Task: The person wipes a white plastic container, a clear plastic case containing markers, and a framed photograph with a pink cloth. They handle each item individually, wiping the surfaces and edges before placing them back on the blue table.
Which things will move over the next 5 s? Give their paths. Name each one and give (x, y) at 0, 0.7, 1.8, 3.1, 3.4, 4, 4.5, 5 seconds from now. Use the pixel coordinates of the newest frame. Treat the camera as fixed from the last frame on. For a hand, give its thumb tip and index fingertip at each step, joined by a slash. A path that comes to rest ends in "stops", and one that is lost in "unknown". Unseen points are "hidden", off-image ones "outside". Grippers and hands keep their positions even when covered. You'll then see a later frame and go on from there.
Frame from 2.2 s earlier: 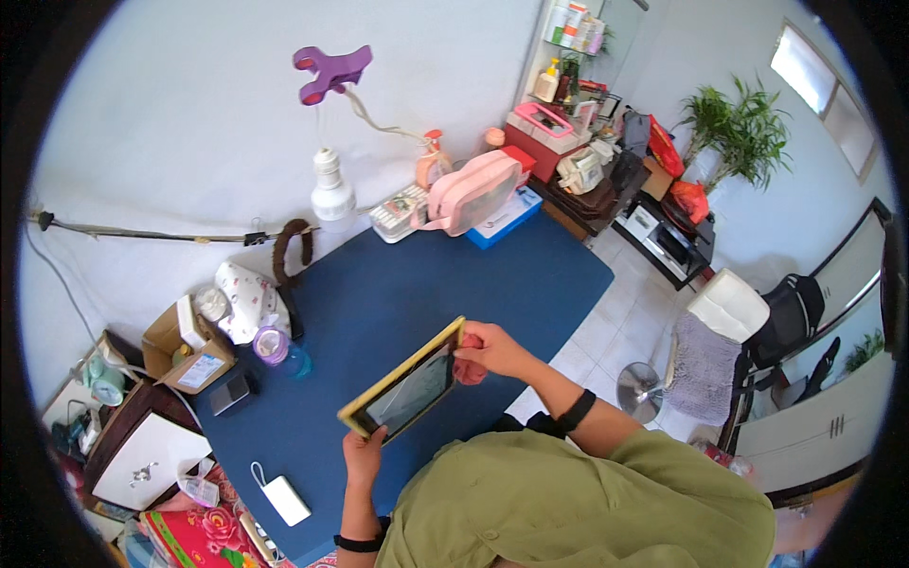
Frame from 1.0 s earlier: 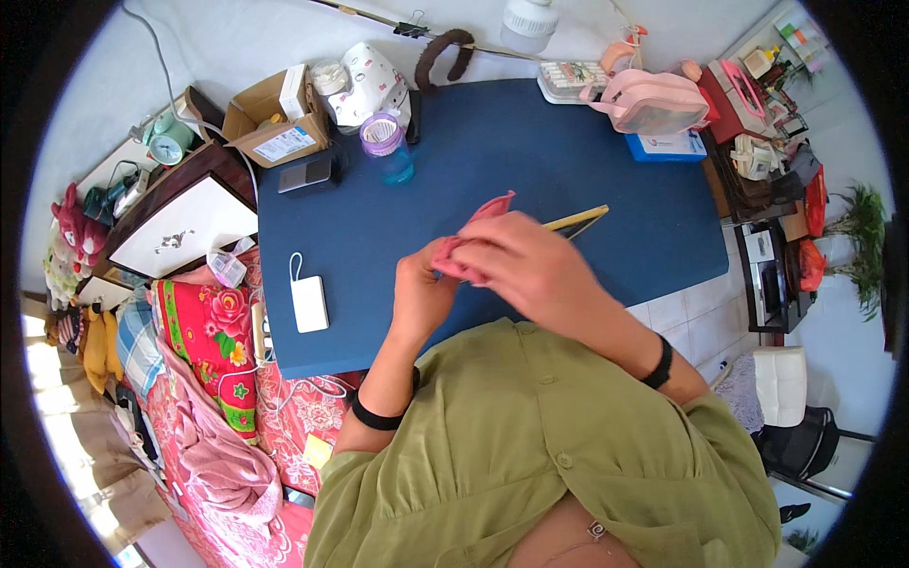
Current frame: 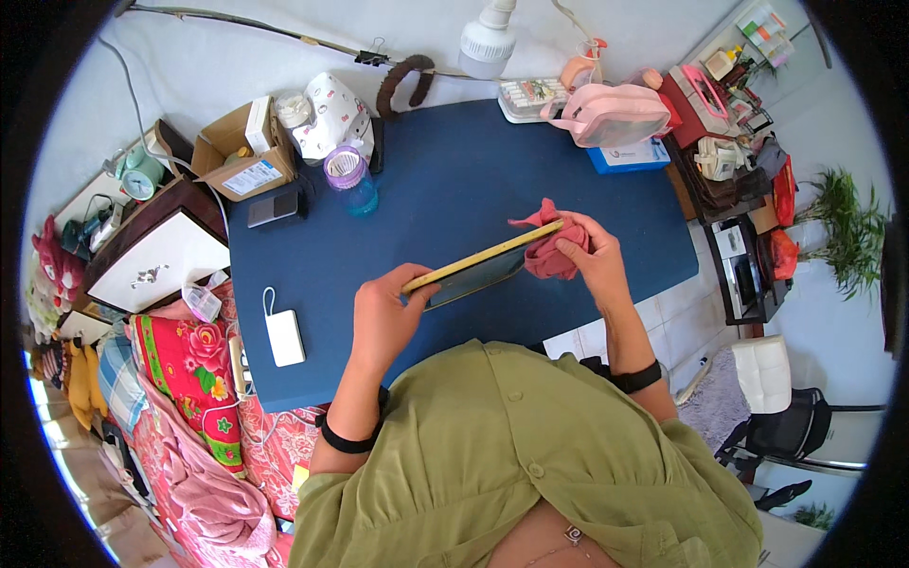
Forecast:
gold-framed photograph: (480, 267) (456, 264) (424, 289) (420, 288) (399, 283) (396, 266) (323, 237) (403, 272)
pink cloth: (551, 246) (505, 228) (521, 240) (515, 235) (569, 211) (574, 188) (536, 265) (567, 243)
left hand: (433, 286)/(430, 275) (460, 274)/(447, 261) (375, 304)/(365, 299) (392, 326)/(373, 309) (322, 337)/(303, 316) (260, 320)/(289, 280) (210, 321)/(233, 265) (295, 265)/(320, 247)
right hand: (556, 241)/(558, 216) (512, 233)/(514, 203) (527, 237)/(526, 216) (516, 243)/(512, 213) (564, 207)/(570, 179) (568, 165)/(554, 132) (524, 259)/(532, 235) (576, 244)/(584, 211)

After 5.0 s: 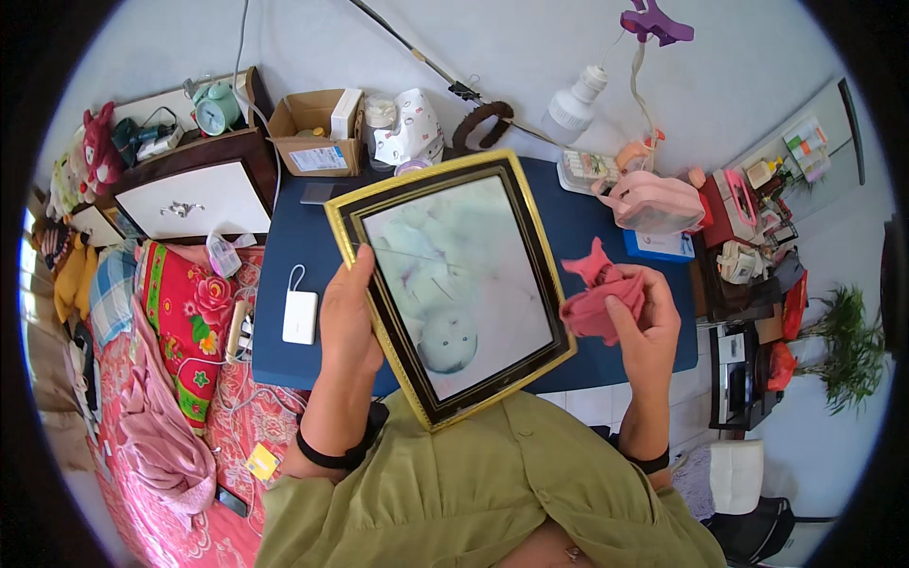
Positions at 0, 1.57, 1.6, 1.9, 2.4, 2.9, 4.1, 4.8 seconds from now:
gold-framed photograph: (454, 284) (500, 329) (501, 330) (501, 328) (497, 325) (492, 329) (498, 320) (504, 312)
pink cloth: (601, 295) (574, 269) (578, 270) (575, 309) (584, 309) (533, 246) (482, 282) (461, 307)
left hand: (361, 244)/(387, 238) (453, 315)/(448, 268) (455, 315)/(450, 270) (453, 312)/(453, 274) (446, 296)/(451, 277) (437, 300)/(443, 277) (441, 285)/(459, 268) (422, 280)/(462, 288)
right hand: (608, 298)/(620, 273) (579, 275)/(581, 249) (584, 275)/(587, 250) (582, 314)/(585, 290) (611, 326)/(616, 294) (592, 302)/(599, 251) (513, 328)/(512, 256) (474, 344)/(445, 305)

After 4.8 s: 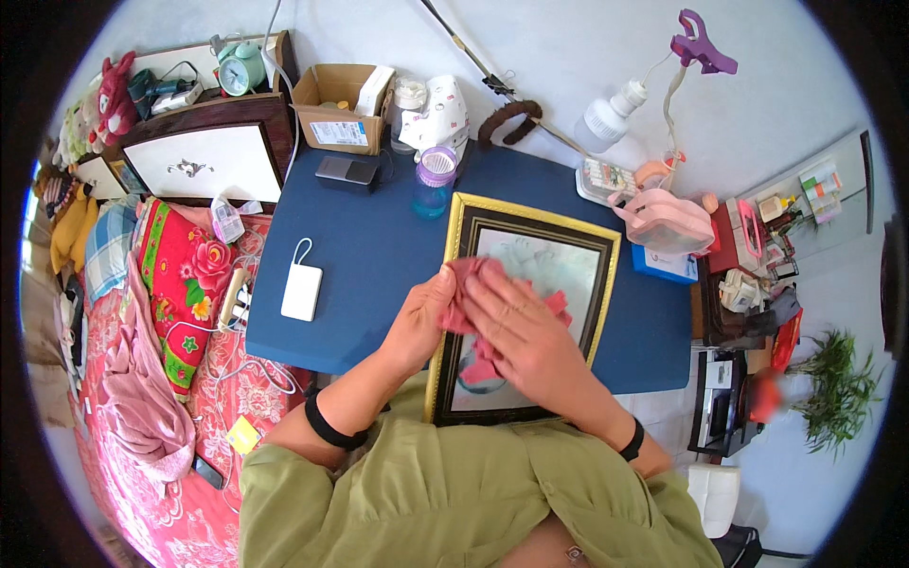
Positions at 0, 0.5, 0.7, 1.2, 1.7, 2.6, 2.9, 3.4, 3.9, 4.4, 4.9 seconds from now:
gold-framed photograph: (523, 312) (527, 323) (497, 306) (476, 261) (531, 338) (503, 349) (503, 349) (489, 363) (495, 359) (491, 356) (496, 350)
pink cloth: (483, 301) (543, 284) (514, 352) (543, 405) (620, 384) (565, 275) (503, 295) (469, 318) (478, 297) (529, 346) (528, 392)
left hand: (444, 269)/(483, 282) (475, 288)/(487, 286) (423, 258)/(443, 260) (411, 277)/(418, 254) (458, 350)/(473, 342) (484, 346)/(476, 348) (493, 348)/(482, 346) (476, 367)/(461, 354) (479, 363)/(468, 356) (467, 356)/(457, 351) (464, 352)/(456, 344)
right hand: (490, 341)/(468, 297) (556, 312)/(548, 275) (547, 369)/(532, 345) (549, 358)/(544, 325) (603, 352)/(599, 324) (579, 258)/(568, 247) (509, 296)/(501, 272) (483, 339)/(463, 322) (492, 316)/(479, 304) (536, 354)/(522, 342) (543, 408)/(525, 394)

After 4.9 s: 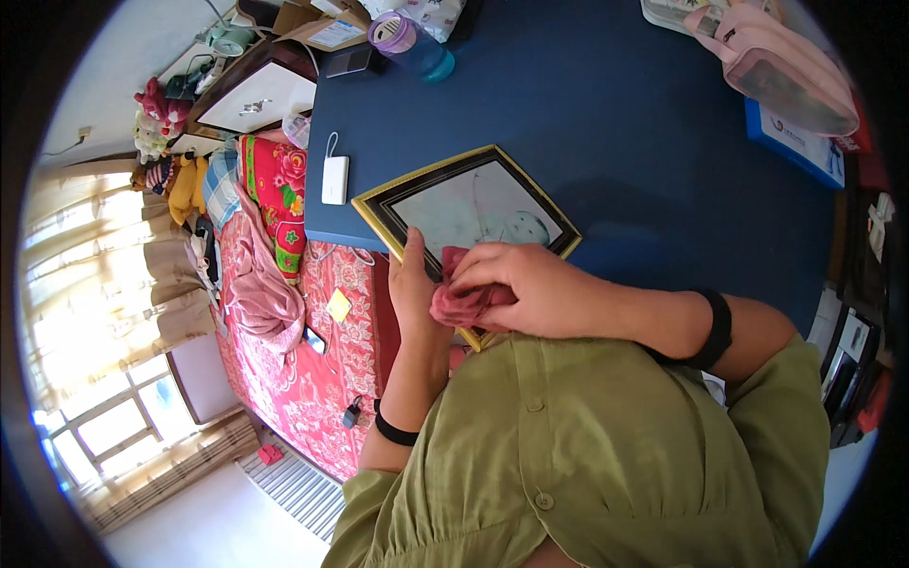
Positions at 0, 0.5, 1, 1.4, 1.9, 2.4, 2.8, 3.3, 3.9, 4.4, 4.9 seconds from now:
gold-framed photograph: (472, 230) (479, 230) (504, 214) (514, 210) (520, 207) (523, 206) (523, 206) (516, 206) (519, 203) (519, 206) (526, 215)
pink cloth: (462, 294) (522, 241) (547, 186) (525, 161) (457, 232) (518, 182) (513, 225) (547, 194) (458, 224) (540, 156) (590, 249)
left hand: (410, 234)/(418, 223) (426, 248)/(429, 229) (456, 241)/(460, 235) (447, 235)/(464, 226) (449, 232)/(464, 230) (453, 228)/(469, 227) (454, 229)/(472, 227) (449, 226)/(470, 226) (465, 229)/(473, 227) stops
right hand: (484, 320)/(456, 296) (537, 244)/(518, 236) (563, 178)/(544, 163) (538, 156)/(521, 137) (467, 236)/(457, 234) (517, 174)/(507, 173) (517, 222)/(512, 225) (569, 205)/(554, 202) (461, 220)/(452, 216) (542, 141)/(528, 143) (598, 237)/(579, 248)

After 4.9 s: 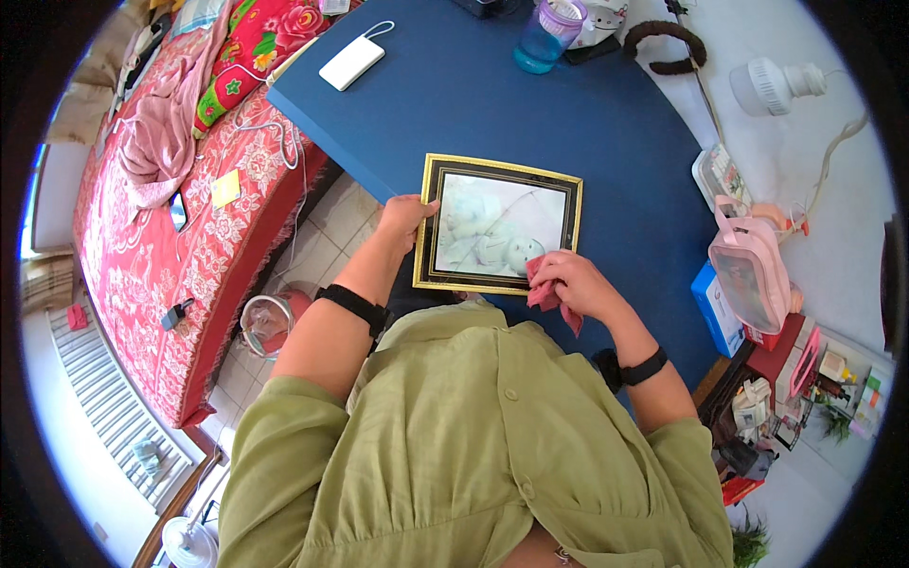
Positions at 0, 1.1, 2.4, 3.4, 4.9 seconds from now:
gold-framed photograph: (498, 226) (498, 228) (496, 231) stops
pink cloth: (547, 291) (532, 295) (551, 192) (458, 193) (603, 301)
left hand: (435, 200)/(436, 201) (437, 203)/(439, 203) (431, 202)/(436, 204) (420, 191)/(432, 207) (429, 185)/(432, 198)
right hand: (559, 286)/(539, 284) (539, 295)/(533, 301) (559, 193)/(554, 186) (468, 170)/(463, 159) (606, 283)/(598, 279)

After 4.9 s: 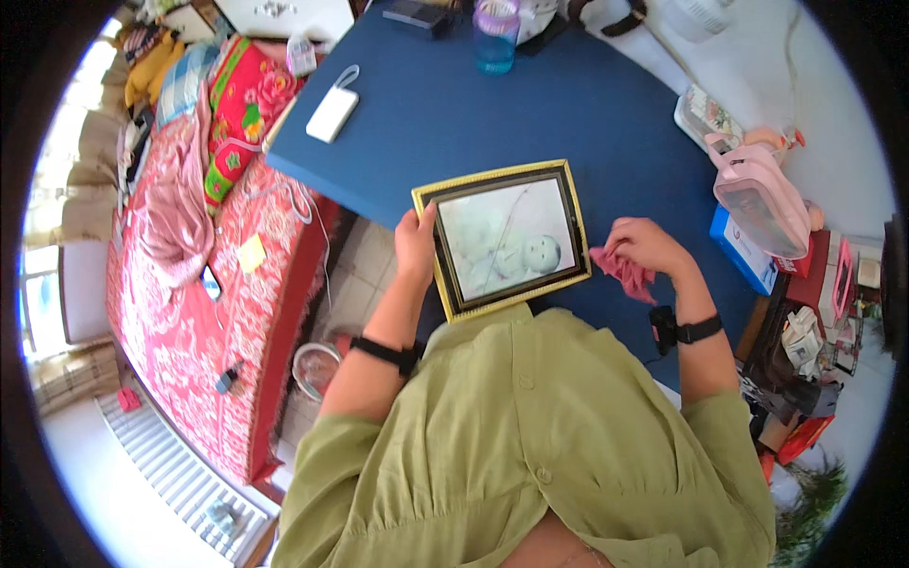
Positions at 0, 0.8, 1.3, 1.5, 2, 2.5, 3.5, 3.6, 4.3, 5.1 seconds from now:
gold-framed photograph: (503, 237) (593, 197) (513, 210) (505, 228) (531, 264) (531, 265) (503, 160) (502, 153) (570, 139) (550, 206)
pink cloth: (622, 270) (658, 286) (649, 262) (637, 224) (650, 175) (655, 222) (658, 244) (654, 257) (669, 249) (787, 176)
left hand: (431, 204)/(437, 215) (426, 203)/(440, 179) (446, 235)/(441, 200) (449, 256)/(440, 222) (475, 310)/(475, 276) (468, 321)/(467, 288) (367, 264)/(356, 207) (366, 256)/(356, 202) (379, 231)/(403, 170) (525, 229)/(515, 195)
right hand: (620, 251)/(611, 250) (675, 234)/(678, 231) (679, 229)/(676, 214) (673, 217)/(664, 201) (657, 211)/(674, 176) (660, 207)/(665, 183) (659, 204)/(646, 200) (657, 204)/(644, 199) (668, 173)/(651, 139) (777, 232)/(812, 188)

